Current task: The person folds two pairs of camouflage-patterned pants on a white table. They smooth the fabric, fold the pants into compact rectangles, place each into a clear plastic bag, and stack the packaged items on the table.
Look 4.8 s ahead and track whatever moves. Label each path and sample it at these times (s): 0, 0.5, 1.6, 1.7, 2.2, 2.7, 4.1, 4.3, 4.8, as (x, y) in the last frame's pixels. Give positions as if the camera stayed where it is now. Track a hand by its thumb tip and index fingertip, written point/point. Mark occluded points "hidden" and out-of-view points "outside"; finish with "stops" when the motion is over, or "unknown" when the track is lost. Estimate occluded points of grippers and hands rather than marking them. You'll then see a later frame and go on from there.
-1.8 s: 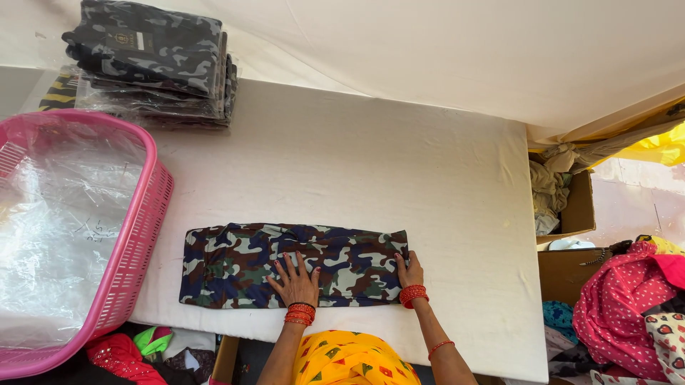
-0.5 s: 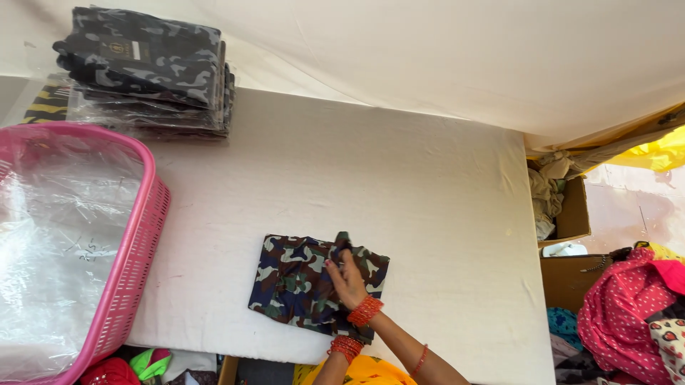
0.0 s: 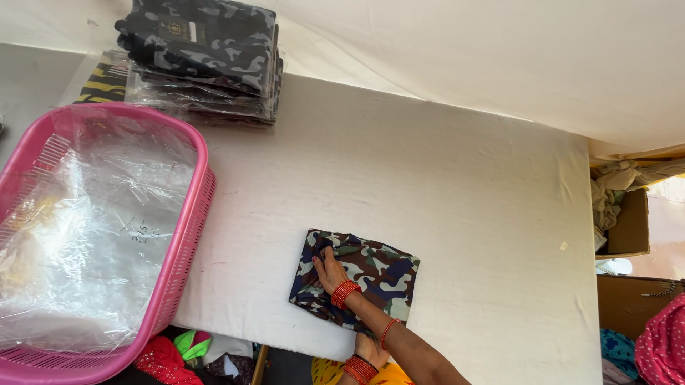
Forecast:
green, brown and navy camouflage pants: (355, 281) (352, 279) (363, 276) (380, 272) (411, 254) stops
left hand: (383, 351)/(390, 355) (346, 292)/(349, 288) (331, 281)/(309, 272) (348, 292)/(330, 284) (385, 279)/(381, 274) (338, 279)/(343, 263) (195, 188)/(177, 166) (195, 195)/(173, 184) (242, 164)/(239, 164)
right hand: (314, 257)/(320, 255) (356, 289)/(366, 262) (408, 287)/(426, 268) (428, 268)/(443, 247) (392, 281)/(406, 258) (395, 347)/(398, 322) (429, 323)/(441, 308) stops

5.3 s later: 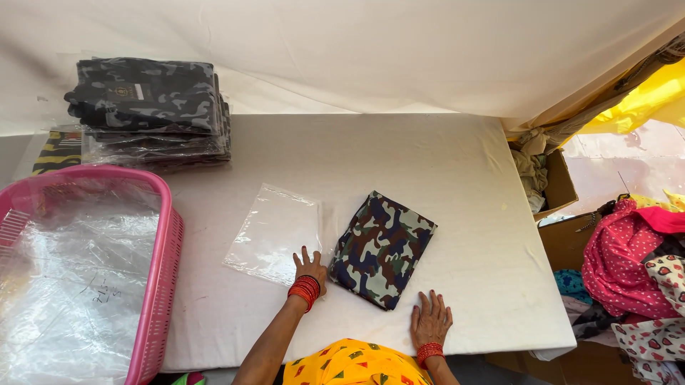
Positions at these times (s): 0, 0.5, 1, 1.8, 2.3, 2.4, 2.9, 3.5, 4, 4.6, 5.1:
green, brown and navy camouflage pants: (382, 249) (386, 254) (382, 256) (398, 270) (399, 272) (400, 271) (405, 264) stops
clear plastic bag: (278, 235) (298, 243) (287, 244) (349, 284) (349, 284) (349, 284) (349, 284) (334, 294) (317, 255) (314, 269) (312, 270)
left hand: (317, 288)/(316, 278) (325, 267)/(307, 256) (314, 272)/(330, 252) (378, 301)/(352, 295) (380, 307)/(359, 294) (386, 308)/(365, 292) (410, 333)/(395, 296) (323, 328)/(308, 290) (319, 242)/(314, 257) (353, 290)/(358, 287) (338, 302)/(336, 285)
right hand: (416, 308)/(422, 292) (401, 286)/(413, 280) (385, 287)/(403, 289) (417, 300)/(431, 290) (415, 300)/(437, 281) (417, 299)/(433, 273) (387, 294)/(409, 283) (398, 300)/(410, 284) (397, 301)/(409, 285) (399, 300)/(410, 283) (400, 295)/(411, 273)

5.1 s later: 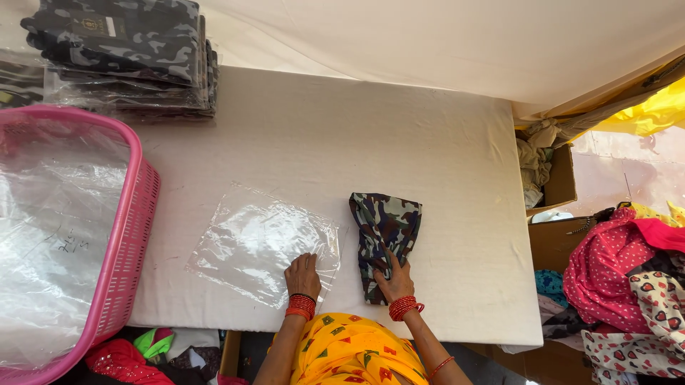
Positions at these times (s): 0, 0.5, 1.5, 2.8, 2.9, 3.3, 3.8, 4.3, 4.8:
green, brown and navy camouflage pants: (384, 241) (375, 238) (348, 273) (361, 260) (363, 262) (368, 264) (362, 249) (356, 255) (369, 264)
clear plastic bag: (268, 246) (272, 243) (269, 229) (286, 225) (289, 221) (315, 209) (292, 219) (262, 231) (252, 234)
left hand: (313, 272)/(313, 255) (323, 261)/(328, 251) (314, 248)/(320, 244) (318, 254)/(322, 240) (321, 256)/(332, 245) (330, 266)/(343, 239) (319, 278)/(333, 245) (306, 269)/(306, 242) (298, 259)/(290, 247)
right hand: (376, 271)/(390, 250) (388, 271)/(385, 247) (387, 295)/(368, 287) (393, 283)/(376, 277) (392, 287)/(377, 282) (395, 285)/(378, 282) (401, 271)/(386, 259) (394, 274)/(380, 266) (411, 284)/(395, 275)

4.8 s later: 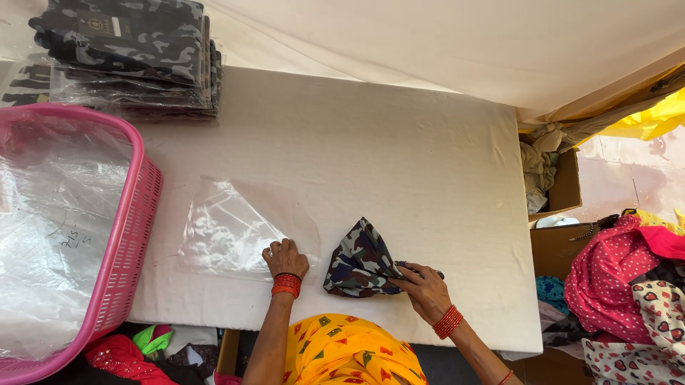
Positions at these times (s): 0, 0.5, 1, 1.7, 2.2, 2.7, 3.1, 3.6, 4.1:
green, brown and navy camouflage pants: (366, 266) (367, 275) (361, 262) (349, 268) (353, 278) (346, 268) (321, 249) (301, 235) (313, 234)
clear plastic bag: (248, 230) (274, 235) (275, 227) (258, 272) (276, 230) (303, 235) (305, 232) (304, 233) (312, 236)
left hand: (296, 259)/(289, 246) (322, 273)/(325, 269) (317, 282)/(332, 244) (313, 281)/(318, 258) (318, 277)/(329, 237) (333, 286)/(348, 243) (335, 290)/(355, 253) (328, 287)/(348, 253) (341, 289)/(346, 265)
right hand: (407, 288)/(392, 278) (411, 286)/(392, 283) (402, 279)/(387, 263) (383, 288)/(367, 283) (375, 296)/(361, 295) (383, 289)/(370, 272) (349, 280)/(346, 263) (336, 264)/(330, 234) (361, 265)/(366, 240)

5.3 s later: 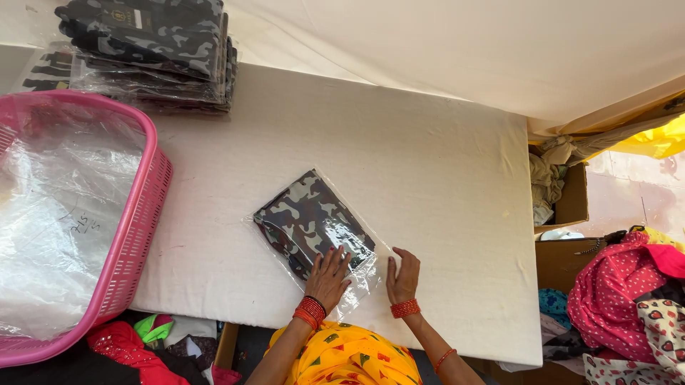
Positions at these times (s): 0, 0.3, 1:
green, brown and navy camouflage pants: (314, 227) (314, 227) (362, 226)
clear plastic bag: (319, 235) (319, 235) (359, 234)
left hand: (345, 280)/(346, 254) (348, 316)/(351, 286) (310, 293)/(319, 287)
right hand: (389, 260)/(393, 250) (357, 260)/(362, 234) (387, 286)/(393, 286)

